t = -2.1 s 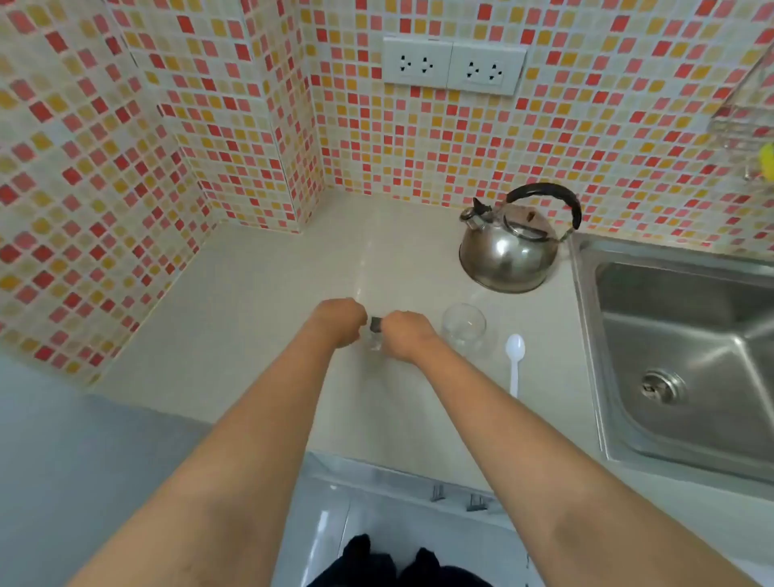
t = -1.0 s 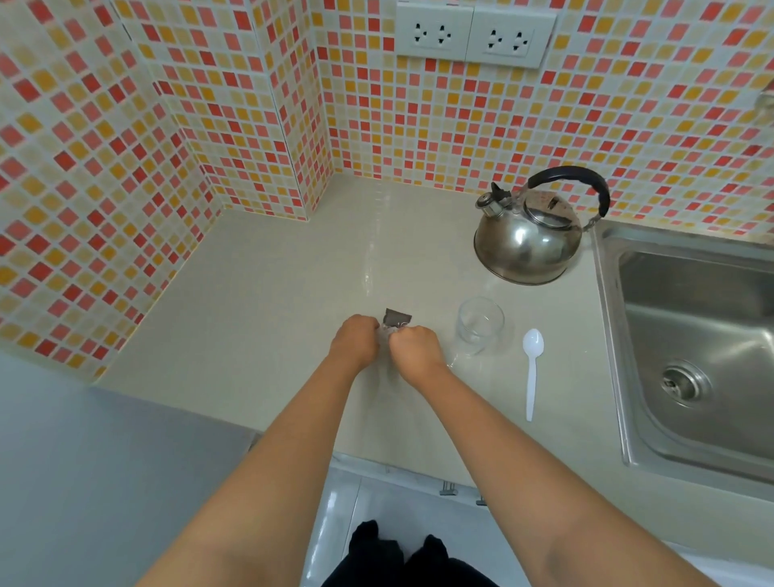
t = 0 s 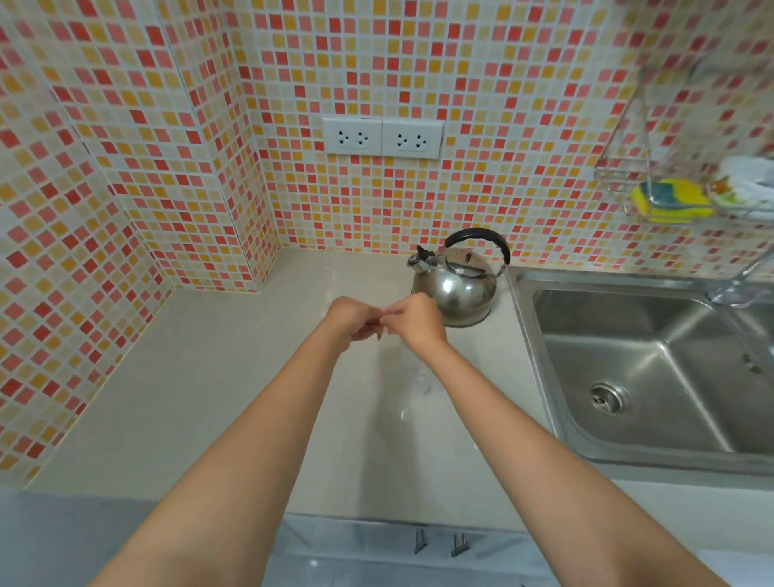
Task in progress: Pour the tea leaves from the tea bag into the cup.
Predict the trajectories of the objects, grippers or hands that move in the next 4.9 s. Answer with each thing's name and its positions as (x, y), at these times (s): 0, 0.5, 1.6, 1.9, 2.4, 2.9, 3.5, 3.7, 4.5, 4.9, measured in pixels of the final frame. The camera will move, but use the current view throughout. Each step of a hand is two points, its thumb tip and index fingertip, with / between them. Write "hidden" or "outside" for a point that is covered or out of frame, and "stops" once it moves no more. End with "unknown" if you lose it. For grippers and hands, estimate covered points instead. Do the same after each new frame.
small clear plastic tea bag: (380, 330) (436, 352) (426, 337) (422, 344) (420, 336) (419, 329) (426, 333) (428, 330) (423, 321) (412, 317)
left hand: (385, 313)/(385, 318) (440, 328)/(446, 337) (434, 322)/(437, 334) (427, 325)/(433, 330) (420, 332)/(423, 339) (420, 325)/(418, 319) (415, 321)/(421, 317) (428, 318)/(439, 308) (437, 336)/(438, 309) (420, 328)/(420, 299)
right hand: (386, 321)/(383, 322) (457, 339)/(450, 345) (450, 340)/(435, 334) (433, 336)/(432, 335) (438, 339)/(432, 350) (440, 324)/(429, 337) (436, 324)/(433, 338) (433, 317)/(437, 334) (436, 320)/(444, 324) (471, 322)/(482, 330)

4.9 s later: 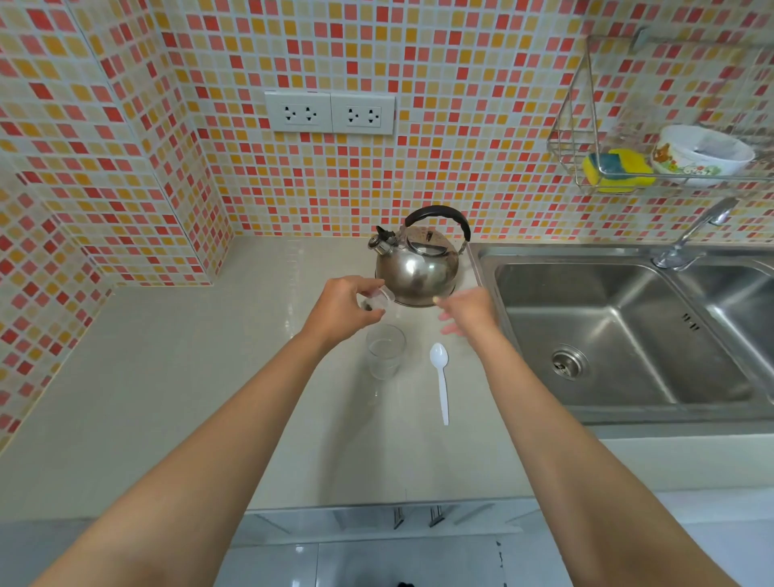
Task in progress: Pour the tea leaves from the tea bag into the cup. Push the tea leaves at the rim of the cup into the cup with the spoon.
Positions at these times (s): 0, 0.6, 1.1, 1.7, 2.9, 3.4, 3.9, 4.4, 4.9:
small clear plastic tea bag: (374, 300) (356, 316) (359, 318) (375, 319) (385, 344) (385, 348) (385, 334) (376, 325) (385, 345)
white plastic spoon: (441, 379) (442, 379) (456, 350) (421, 326) (421, 345) (425, 346) (422, 341) (413, 328) (424, 342)
left hand: (382, 311)/(381, 281) (366, 325)/(366, 299) (368, 330)/(371, 303) (378, 330)/(383, 303) (378, 333)/(382, 333) (377, 328)/(384, 328) (377, 335)/(386, 330) (377, 336)/(391, 311) (371, 323)/(381, 327)
right hand: (434, 301)/(444, 308) (435, 391)/(446, 386) (452, 366)/(456, 368) (434, 333)/(428, 323) (437, 351)/(428, 343) (436, 352)/(427, 344) (432, 347)/(427, 338) (426, 333)/(418, 322) (439, 347)/(429, 338)

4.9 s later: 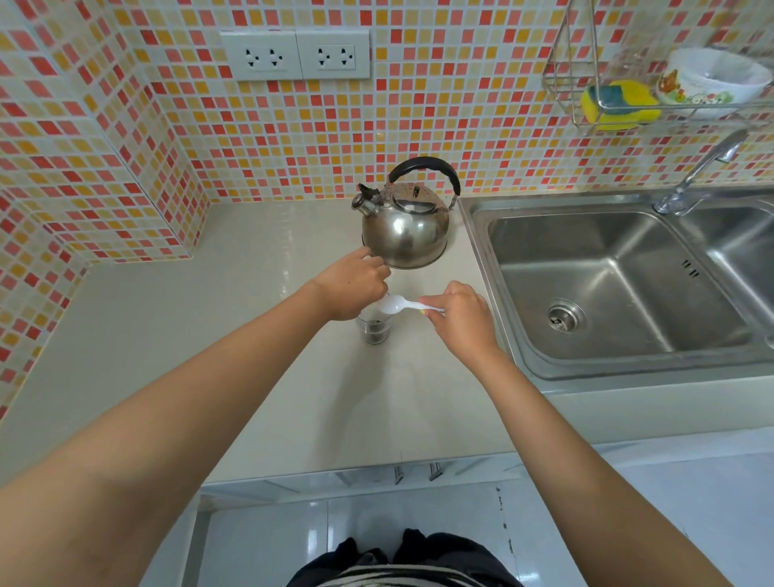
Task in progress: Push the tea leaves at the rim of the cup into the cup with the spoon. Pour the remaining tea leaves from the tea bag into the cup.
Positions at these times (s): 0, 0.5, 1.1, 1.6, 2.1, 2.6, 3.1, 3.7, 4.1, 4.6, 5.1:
small clear plastic tea bag: (373, 310) (373, 312) (363, 294) (359, 301) (359, 289) (348, 286) (347, 307) (366, 291) (367, 287) (358, 278) (305, 340)
white plastic spoon: (412, 305) (409, 307) (423, 303) (430, 344) stops
left hand: (356, 288)/(368, 292) (360, 292)/(368, 298) (356, 293)/(359, 282) (353, 300)/(355, 289) (362, 294)/(365, 262) (355, 272)/(349, 254) (339, 288)/(341, 289) (354, 273)/(354, 274) (361, 270)/(359, 268) (344, 279)/(345, 269) (292, 334)/(298, 332)
right hand: (429, 308)/(419, 300) (428, 308)/(418, 302) (438, 306)/(434, 315) (433, 352)/(442, 353) (423, 300)/(428, 309) (361, 276)/(361, 283) (353, 285)/(350, 291) (369, 265)/(367, 271) (371, 267)/(370, 272) (375, 267)/(369, 270) (409, 266)/(410, 276)

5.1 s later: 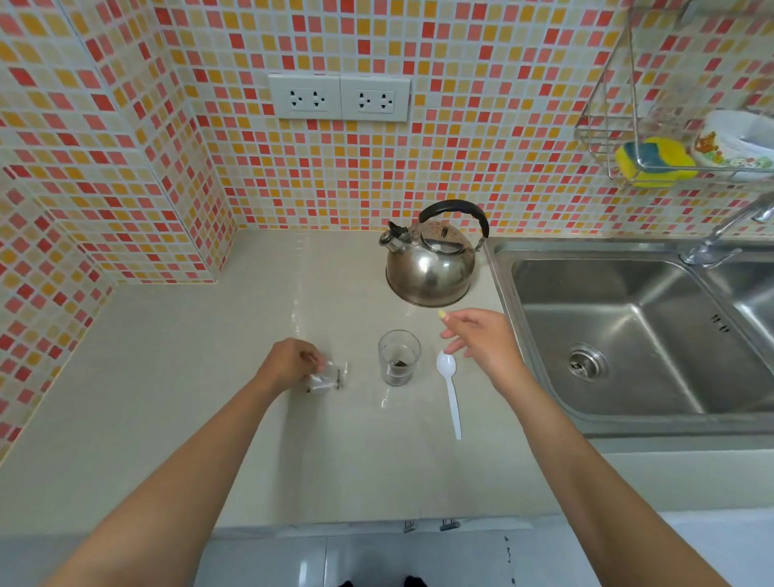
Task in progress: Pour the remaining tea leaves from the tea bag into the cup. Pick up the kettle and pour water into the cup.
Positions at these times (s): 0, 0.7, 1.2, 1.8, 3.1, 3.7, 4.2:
steel kettle with black handle: (431, 263) (431, 263) (431, 263) (432, 258) (471, 241) (517, 330) (510, 363)
left hand: (313, 370)/(318, 368) (350, 323)/(342, 314) (390, 218)/(384, 199) (387, 227)/(386, 222) (415, 195)/(413, 186) (443, 274)/(443, 266) (431, 318)/(430, 309)
right hand: (441, 313)/(441, 324) (454, 334)/(461, 326) (453, 233)/(465, 196) (460, 211)/(451, 211) (485, 176)/(473, 152) (513, 254)/(493, 229) (491, 297)/(470, 276)

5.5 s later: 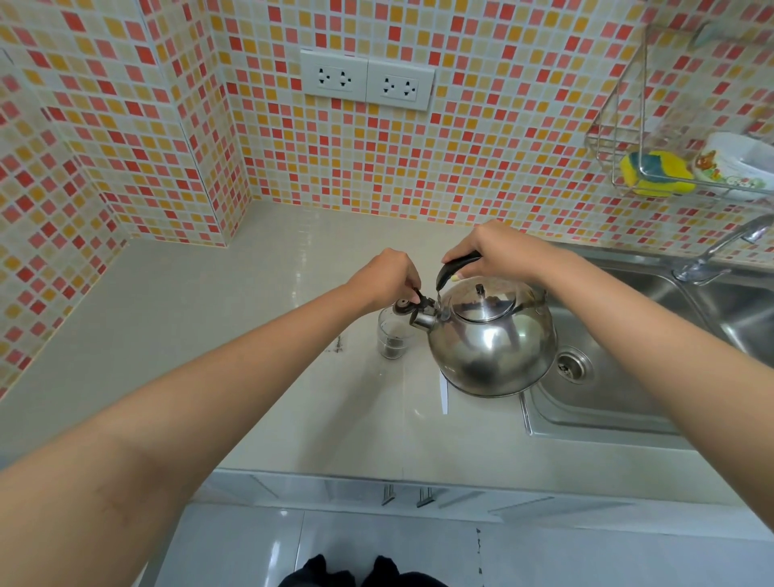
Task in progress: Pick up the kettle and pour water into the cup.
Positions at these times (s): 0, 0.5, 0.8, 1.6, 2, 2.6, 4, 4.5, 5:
left hand: (415, 299)/(415, 292) (413, 297)/(414, 291) (412, 298)/(414, 291) (410, 297)/(411, 289) (413, 297)/(414, 289) (414, 296)/(415, 289) (414, 298)/(416, 289) (413, 296)/(414, 287) (422, 283)/(424, 276)
right hand: (459, 276)/(443, 262) (455, 276)/(440, 266) (453, 273)/(437, 261) (450, 271)/(434, 262) (451, 272)/(436, 264) (453, 272)/(438, 263) (453, 273)/(439, 264) (461, 273)/(444, 264) (491, 260)/(486, 259)

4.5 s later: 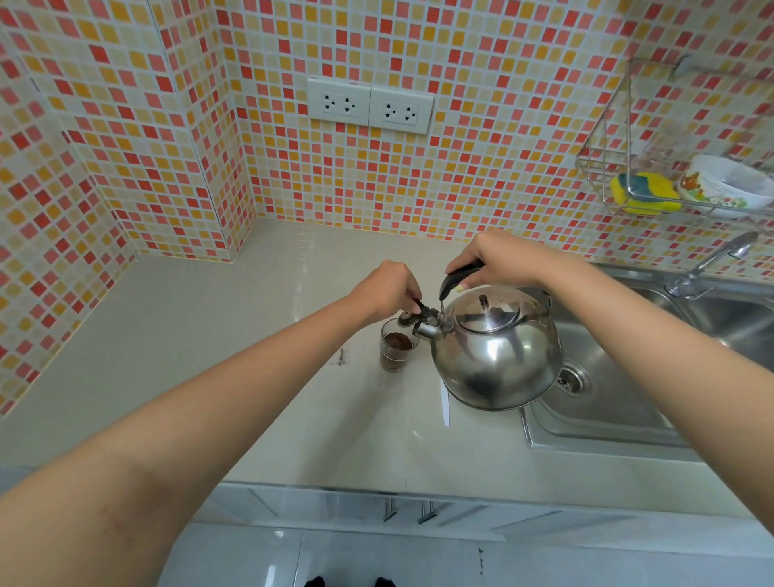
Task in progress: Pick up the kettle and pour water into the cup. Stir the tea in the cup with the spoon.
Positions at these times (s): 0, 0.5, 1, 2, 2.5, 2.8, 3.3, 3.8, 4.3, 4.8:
white plastic spoon: (445, 402) (445, 402) (445, 402) (445, 402) (445, 402) (445, 402) (445, 402) (445, 402) (441, 385) (441, 377)
steel kettle with black handle: (496, 346) (497, 343) (492, 304) (440, 270) stops
left hand: (415, 309)/(416, 301) (423, 297)/(426, 290) (439, 250)/(441, 233) (399, 229)/(401, 223) (395, 231)/(400, 228) (396, 231)/(399, 226) (393, 238)/(388, 226) (372, 342)/(371, 307) (393, 360)/(388, 324) (392, 360)/(388, 325)
right hand: (461, 287)/(445, 278) (490, 274)/(485, 274) (511, 235)/(503, 232) (467, 223)/(452, 225) (463, 229)/(447, 227) (464, 229)/(449, 229) (462, 230)/(451, 215) (460, 309)/(462, 293) (445, 413)/(457, 413) (463, 405)/(460, 404)

